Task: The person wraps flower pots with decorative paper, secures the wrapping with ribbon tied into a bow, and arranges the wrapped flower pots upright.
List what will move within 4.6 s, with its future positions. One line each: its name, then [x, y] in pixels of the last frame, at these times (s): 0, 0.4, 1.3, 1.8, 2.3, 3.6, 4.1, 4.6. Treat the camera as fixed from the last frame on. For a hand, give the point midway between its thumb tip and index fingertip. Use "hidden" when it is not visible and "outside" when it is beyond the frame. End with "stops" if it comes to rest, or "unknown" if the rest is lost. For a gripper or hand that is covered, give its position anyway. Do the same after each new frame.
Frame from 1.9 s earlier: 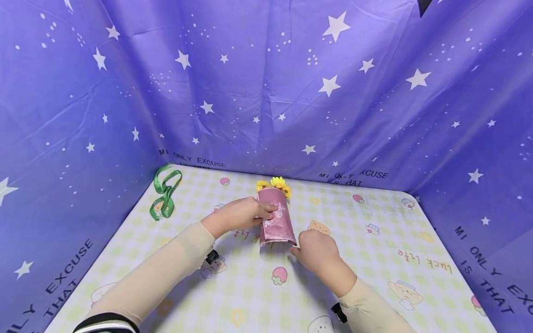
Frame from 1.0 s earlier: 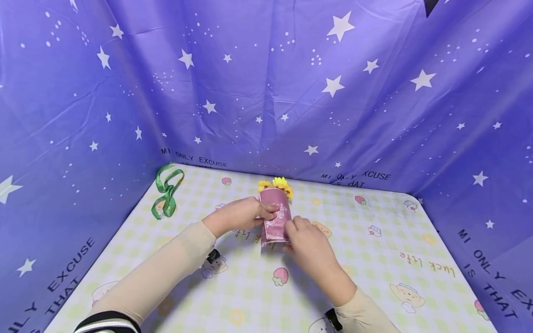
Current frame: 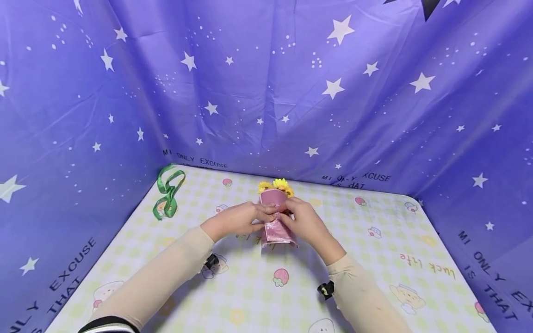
yellow flowers wrapped in pink paper: [277, 215] [277, 214] [275, 214] [275, 214] [276, 215] [277, 220] [276, 231] [275, 232]
left hand: [280, 222] [275, 226] [266, 252] [274, 238] [280, 241] [277, 224] [276, 237] unknown
right hand: [285, 216] [283, 217] [282, 218] [280, 217] [281, 217] [288, 218] [286, 230] [280, 238]

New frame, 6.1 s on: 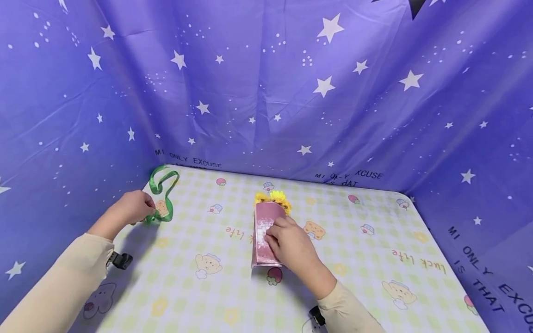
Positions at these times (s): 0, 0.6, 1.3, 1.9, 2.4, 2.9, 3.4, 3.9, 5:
green ribbon: [164, 194] [175, 194] [203, 199] [273, 163] [302, 203] [294, 203] [294, 203] [293, 204] [252, 198]
left hand: [161, 212] [182, 185] [229, 157] [315, 125] [382, 181] [264, 171] [225, 176] [224, 176] [259, 229]

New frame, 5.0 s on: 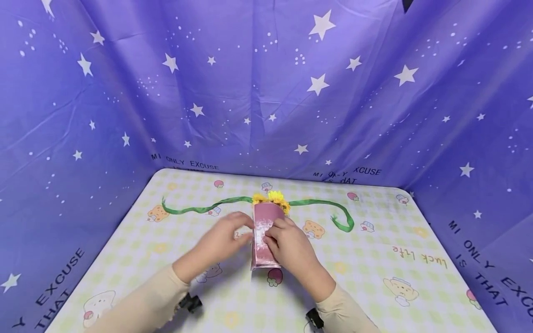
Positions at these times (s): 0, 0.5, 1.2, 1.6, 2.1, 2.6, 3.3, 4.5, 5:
yellow flowers wrapped in pink paper: [270, 231] [269, 230] [271, 232] [270, 232] [270, 232] [271, 232] [270, 232] [271, 234] [271, 209]
green ribbon: [250, 199] [250, 199] [250, 199] [249, 199] [291, 203] [315, 202] stops
left hand: [257, 230] [274, 245] [275, 245] [275, 245] [275, 245] [274, 244] [272, 242] [268, 244] [270, 219]
right hand: [272, 238] [273, 238] [304, 221] [339, 220] [369, 224] unknown

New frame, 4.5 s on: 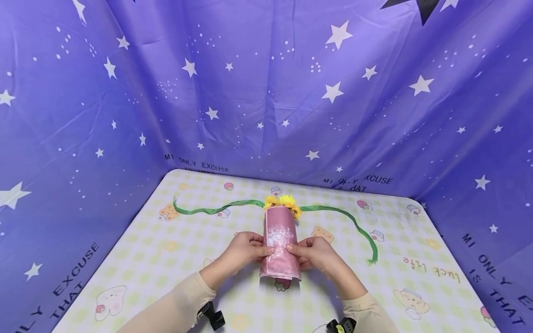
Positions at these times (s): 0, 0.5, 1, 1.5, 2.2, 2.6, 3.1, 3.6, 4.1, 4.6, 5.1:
yellow flowers wrapped in pink paper: [281, 238] [281, 213] [280, 198] [280, 199] [280, 199] [280, 199] [280, 199] [281, 203] [280, 217] [279, 231] [278, 231]
green ribbon: [302, 208] [302, 208] [302, 208] [302, 208] [302, 208] [302, 208] [302, 208] [326, 212] [321, 219] [316, 229] [318, 228]
left hand: [278, 248] [280, 223] [279, 206] [278, 205] [278, 203] [276, 203] [278, 203] [277, 209] [276, 225] [274, 240] [274, 239]
right hand: [297, 251] [298, 225] [297, 207] [296, 207] [295, 203] [295, 203] [296, 205] [297, 214] [297, 228] [296, 243] [293, 231]

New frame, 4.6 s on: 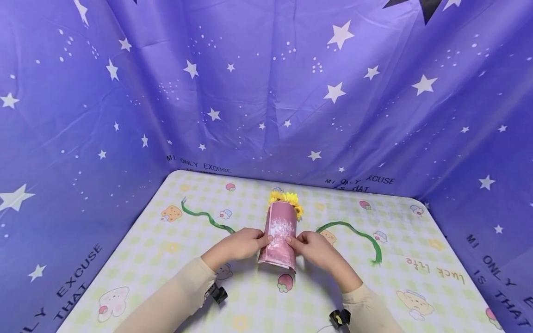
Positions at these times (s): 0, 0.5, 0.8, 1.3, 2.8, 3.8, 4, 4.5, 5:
green ribbon: [318, 229] [320, 229] [320, 229] [320, 229] [257, 239] [270, 225] [310, 226] [317, 232] [317, 232]
left hand: [276, 240] [276, 240] [275, 241] [268, 229] [200, 203] [336, 189] [357, 214] [314, 223] [284, 250]
right hand: [298, 244] [295, 232] [286, 241] stops

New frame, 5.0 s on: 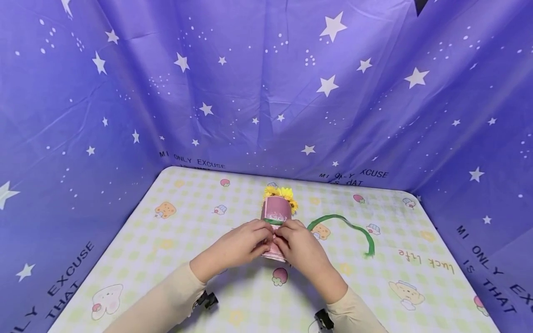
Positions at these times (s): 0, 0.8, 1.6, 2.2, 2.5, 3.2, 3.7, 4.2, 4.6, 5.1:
green ribbon: [275, 222] [278, 222] [282, 224] [290, 227] [291, 227] [292, 228] [294, 229] [285, 224] [214, 240] [277, 222]
right hand: [281, 237] [291, 225] [305, 235] [360, 220] [374, 230] [375, 219] [351, 168] [275, 156] [193, 206] [262, 199]

